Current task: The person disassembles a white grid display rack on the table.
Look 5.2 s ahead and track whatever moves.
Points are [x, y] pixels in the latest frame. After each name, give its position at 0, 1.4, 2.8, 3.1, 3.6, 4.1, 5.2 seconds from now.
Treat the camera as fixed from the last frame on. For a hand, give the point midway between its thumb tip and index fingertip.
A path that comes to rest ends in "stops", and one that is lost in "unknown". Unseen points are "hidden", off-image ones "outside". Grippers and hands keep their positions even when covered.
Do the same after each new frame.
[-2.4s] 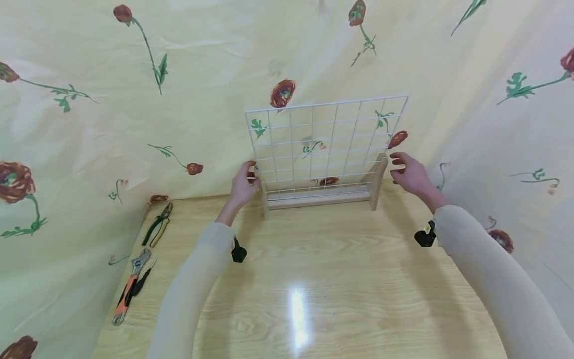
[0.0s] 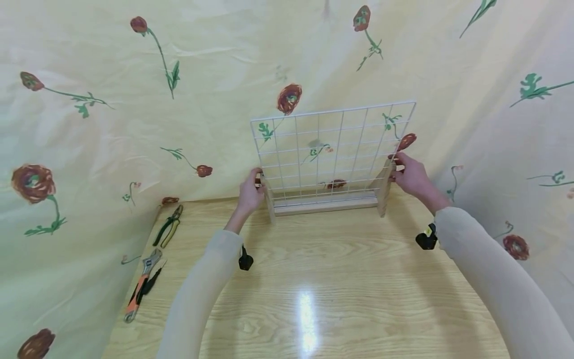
white wire grid panel: [328, 163] [325, 170] [319, 180] [317, 182] [315, 185] [314, 186] [304, 192]
wooden rack base: [326, 204] [323, 212] [318, 220] [317, 223] [316, 225] [314, 226] [306, 231]
left hand: [272, 179] [268, 189] [262, 201] [261, 204] [258, 208] [257, 211] [248, 218]
right hand: [400, 164] [399, 169] [393, 176] [392, 177] [390, 178] [387, 178] [377, 180]

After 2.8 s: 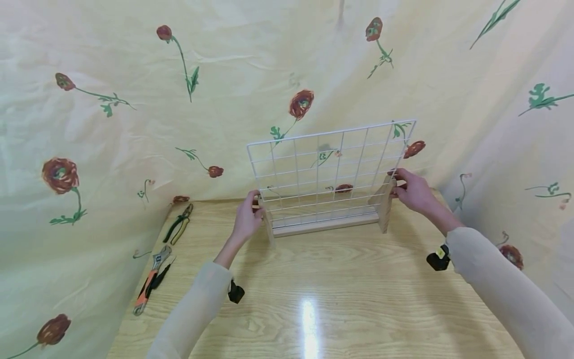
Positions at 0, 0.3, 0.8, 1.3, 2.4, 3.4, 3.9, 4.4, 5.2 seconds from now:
white wire grid panel: [327, 182] [326, 185] [324, 187] [323, 188] [313, 193] [307, 197] [301, 199] [297, 201] [294, 202]
wooden rack base: [326, 222] [324, 225] [323, 227] [321, 228] [314, 232] [309, 235] [305, 237] [301, 239] [298, 240]
left hand: [271, 202] [270, 205] [267, 209] [266, 211] [257, 217] [252, 223] [246, 226] [242, 228] [238, 230]
right hand: [401, 181] [400, 182] [398, 183] [395, 184] [385, 185] [379, 187] [374, 188] [370, 189] [366, 190]

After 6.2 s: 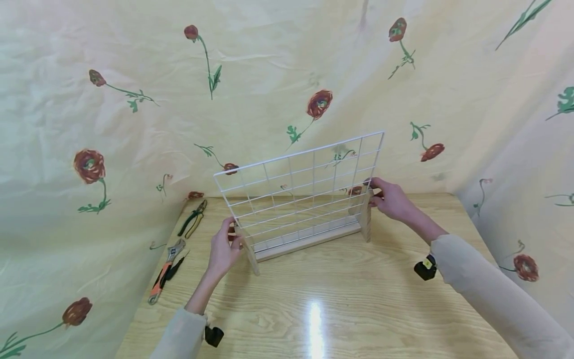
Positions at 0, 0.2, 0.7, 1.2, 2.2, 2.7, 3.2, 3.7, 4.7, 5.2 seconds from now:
white wire grid panel: [305, 202] [304, 203] [300, 204] [299, 205] [299, 205] [298, 199] [296, 190] [294, 178] [292, 161] [296, 148]
right hand: [378, 192] [377, 192] [373, 192] [346, 202] [308, 195] [307, 192] [304, 183] [303, 175] [302, 159] [308, 147]

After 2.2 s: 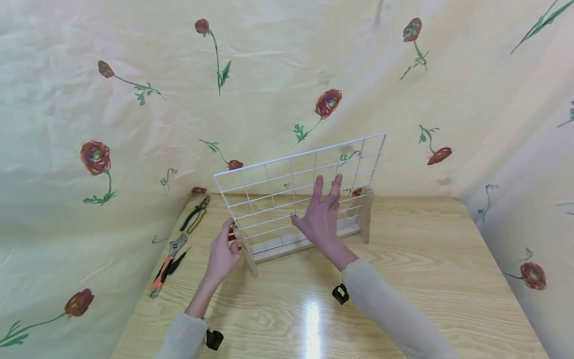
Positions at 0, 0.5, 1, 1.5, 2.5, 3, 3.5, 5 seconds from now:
white wire grid panel: [304, 204] [303, 198] [302, 189] [301, 177] [300, 160] [305, 147] [341, 160] [390, 194]
right hand: [313, 195] [312, 191] [311, 182] [310, 174] [311, 158] [317, 146] [352, 154] [400, 190]

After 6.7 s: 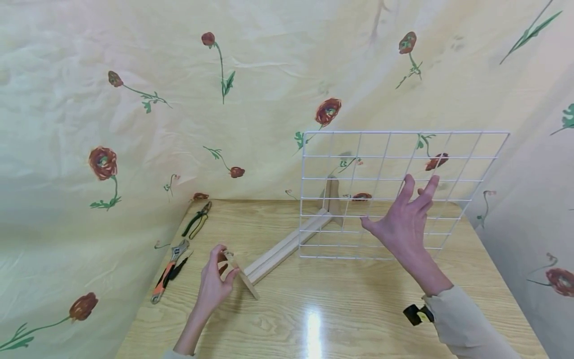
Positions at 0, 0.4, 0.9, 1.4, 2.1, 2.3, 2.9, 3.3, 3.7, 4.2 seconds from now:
wooden rack base: [292, 243] [290, 242] [287, 241] [285, 242] [282, 243] [282, 243] [278, 243] [277, 243] [274, 243] [271, 242]
left hand: [242, 260] [242, 262] [242, 263] [242, 265] [241, 270] [241, 271] [243, 274] [244, 276] stops

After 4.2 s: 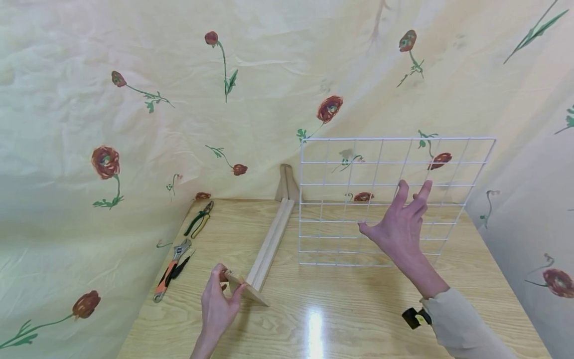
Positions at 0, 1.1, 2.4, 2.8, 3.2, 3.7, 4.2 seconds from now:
white wire grid panel: [381, 205] [381, 208] [380, 214] [374, 219] [368, 221] [356, 223] [353, 230]
right hand: [390, 204] [389, 206] [388, 213] [382, 218] [374, 219] [365, 221] [361, 223]

